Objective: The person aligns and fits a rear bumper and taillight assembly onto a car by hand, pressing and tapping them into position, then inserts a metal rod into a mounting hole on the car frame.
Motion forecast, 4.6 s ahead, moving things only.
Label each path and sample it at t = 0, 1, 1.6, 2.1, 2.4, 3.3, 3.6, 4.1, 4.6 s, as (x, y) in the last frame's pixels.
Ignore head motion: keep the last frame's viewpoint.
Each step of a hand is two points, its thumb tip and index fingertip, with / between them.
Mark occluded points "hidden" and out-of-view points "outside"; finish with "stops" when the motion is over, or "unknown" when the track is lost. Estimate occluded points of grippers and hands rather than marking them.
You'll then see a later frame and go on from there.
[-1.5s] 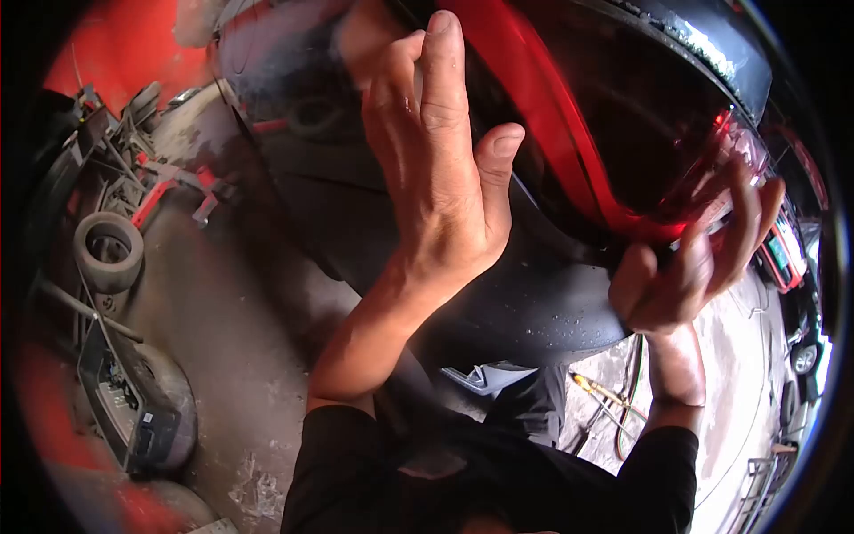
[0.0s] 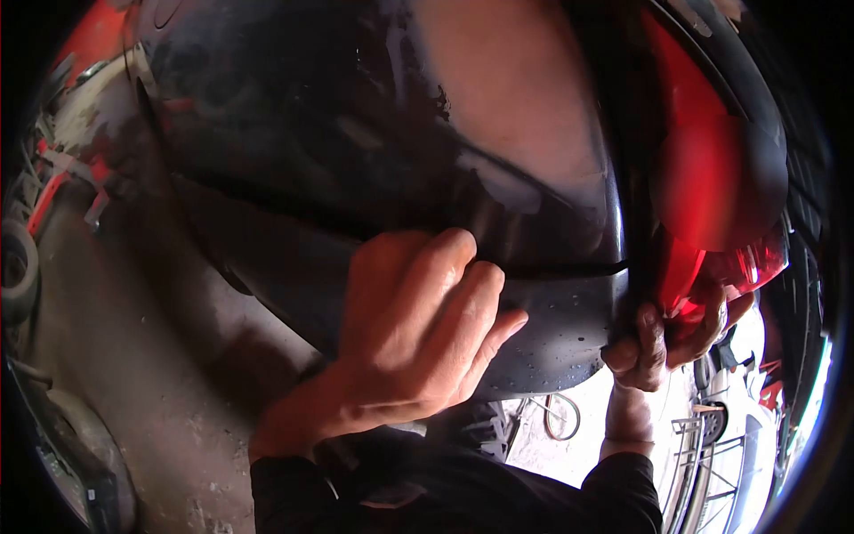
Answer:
dark gray rear bumper: (534, 327) (531, 344) (483, 331) (533, 332) (547, 361) (626, 357) (604, 362) (574, 371) (545, 363)
left hand: (508, 312)/(492, 274) (502, 313)/(490, 281) (440, 403)/(387, 353) (490, 357)/(502, 322) (669, 178)/(754, 74) (685, 243)/(672, 129) (655, 233)/(647, 111) (611, 313)/(622, 190) (594, 257)/(589, 147)
right hand: (636, 323)/(642, 305) (632, 315)/(641, 301) (631, 321)/(645, 309) (633, 306)/(627, 293) (648, 286)/(622, 287) (653, 297)/(681, 259) (646, 305)/(659, 253) (652, 295)/(664, 251) (654, 295)/(664, 250)

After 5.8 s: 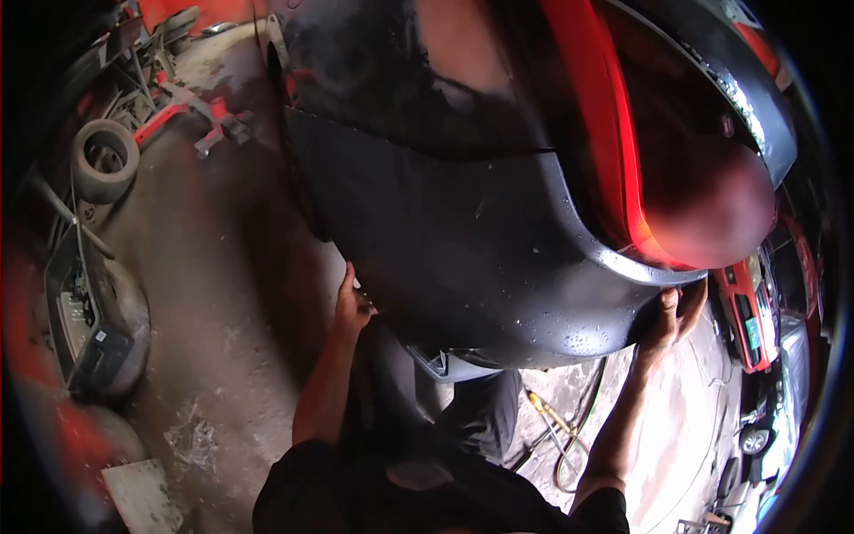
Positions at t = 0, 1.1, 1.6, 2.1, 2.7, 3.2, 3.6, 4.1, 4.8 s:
dark gray rear bumper: (507, 267) (503, 286) (513, 291) (513, 274) (507, 277) (477, 271) (438, 248) (441, 239) (463, 253)
left hand: (346, 264)/(371, 264) (580, 27)/outside (585, 30)/outside (542, 53)/outside (510, 68)/outside (356, 63)/(319, 36) (229, 80)/(216, 77) (234, 84)/(228, 82) (330, 72)/(302, 48)
right hand: (672, 290)/(698, 259) (669, 282)/(693, 263) (668, 281)/(695, 263) (670, 285)/(693, 260) (673, 288)/(694, 263) (682, 286)/(699, 263) (687, 288)/(704, 266) (690, 288)/(706, 267) (674, 296)/(698, 275)

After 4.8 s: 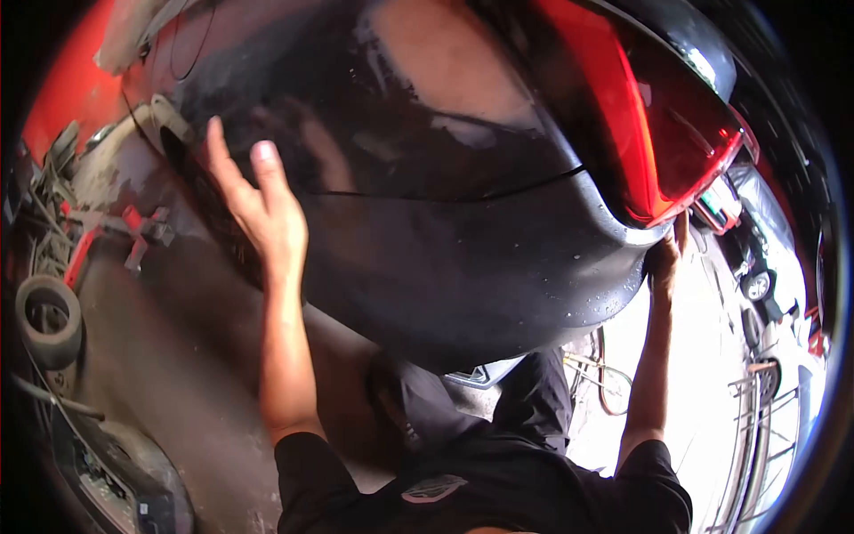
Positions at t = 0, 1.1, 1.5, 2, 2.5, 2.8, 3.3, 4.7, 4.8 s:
dark gray rear bumper: (487, 280) (589, 287) (682, 265) (662, 251) (609, 247) (636, 249) (653, 241) (650, 261) (627, 275)
left hand: (265, 140)/(216, 122) (710, 249)/(717, 91) (732, 199)/(658, 25) (696, 160)/(646, 25) (584, 117)/outside (681, 159)/(605, 19) (707, 216)/(698, 101) (682, 212)/(664, 86) (676, 236)/(627, 95)
right hand: (661, 225)/(669, 195) (659, 230)/(681, 190) (656, 234)/(685, 188) (666, 236)/(685, 202) (653, 235)/(670, 201) (654, 233)/(667, 201) (655, 231)/(668, 201) (665, 229)/(667, 203) (662, 228)/(661, 203)

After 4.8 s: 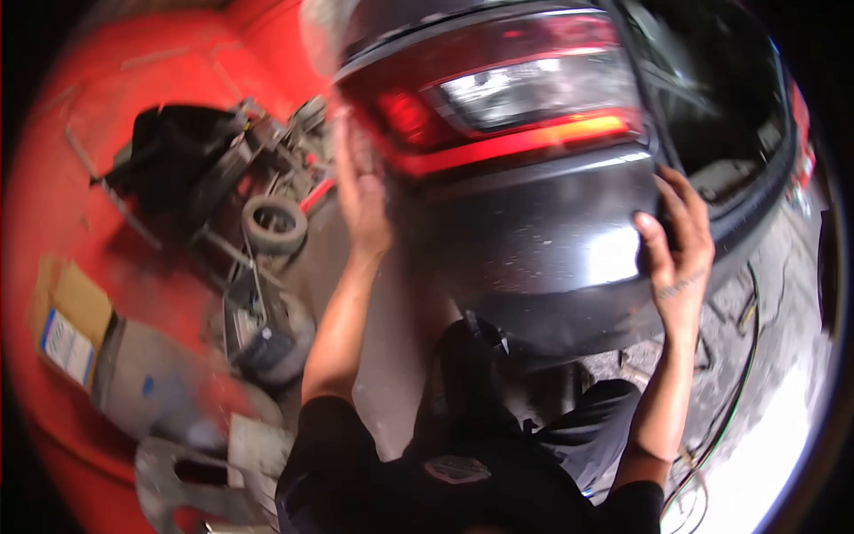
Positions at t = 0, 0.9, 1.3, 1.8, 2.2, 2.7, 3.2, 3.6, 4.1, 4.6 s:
dark gray rear bumper: (534, 254) (468, 241) (484, 240) (472, 248) (457, 239) (581, 247) (599, 247) (593, 251) (590, 248) (591, 238)
left hand: (367, 177)/(334, 125) (405, 194)/(362, 155) (412, 194)/(376, 145) (410, 188)/(373, 142) (416, 202)/(375, 156) (407, 204)/(369, 166) (435, 223)/(376, 168) (430, 227)/(372, 166) (427, 225)/(375, 167) (434, 224)/(375, 165)
right hand: (642, 215)/(658, 181) (654, 193)/(668, 196) (663, 216)/(701, 184) (627, 210)/(683, 182) (570, 197)/(672, 172) (660, 246)/(680, 220) (692, 224)/(694, 214) (677, 186)/(682, 163) (676, 195)/(674, 164) (681, 194)/(678, 169)

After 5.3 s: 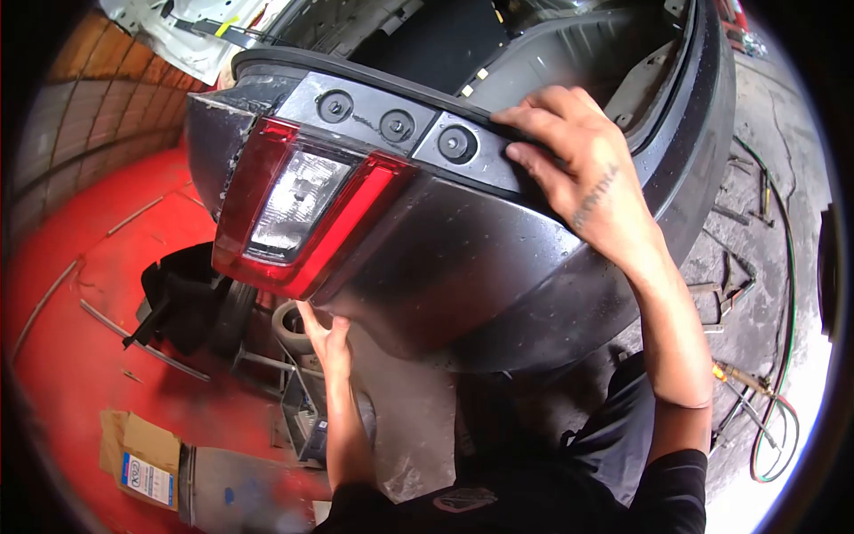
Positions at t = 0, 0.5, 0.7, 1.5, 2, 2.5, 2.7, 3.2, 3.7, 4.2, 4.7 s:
dark gray rear bumper: (487, 274) (489, 266) (489, 267) (491, 272) (488, 272) (496, 269) (494, 265) (506, 264) (502, 265) (500, 275) (508, 272)
right hand: (523, 147)/(516, 118) (519, 149)/(513, 120) (517, 138)/(511, 118) (512, 151)/(517, 124) (520, 150)/(514, 129) (593, 159)/(584, 128) (579, 176)/(579, 142) (588, 182)/(580, 141) (597, 181)/(579, 139) (607, 147)/(587, 125) (663, 206)/(652, 182)

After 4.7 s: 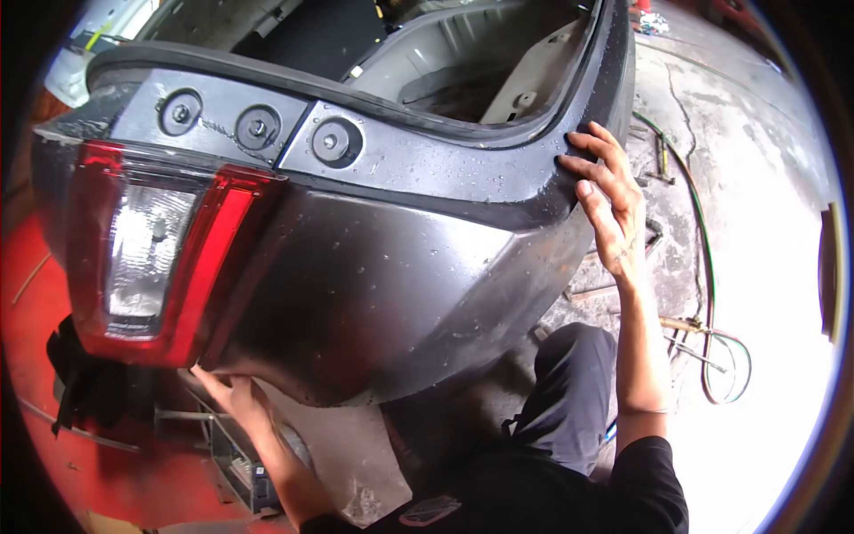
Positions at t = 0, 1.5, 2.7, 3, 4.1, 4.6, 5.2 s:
dark gray rear bumper: (414, 287) (543, 224) stops
left hand: (235, 369)/(192, 341) (553, 179)/(550, 60) (593, 61)/(583, 72) (612, 8)/outside outside outside outside
right hand: (583, 186)/(567, 162) outside (785, 428)/(776, 417) unknown

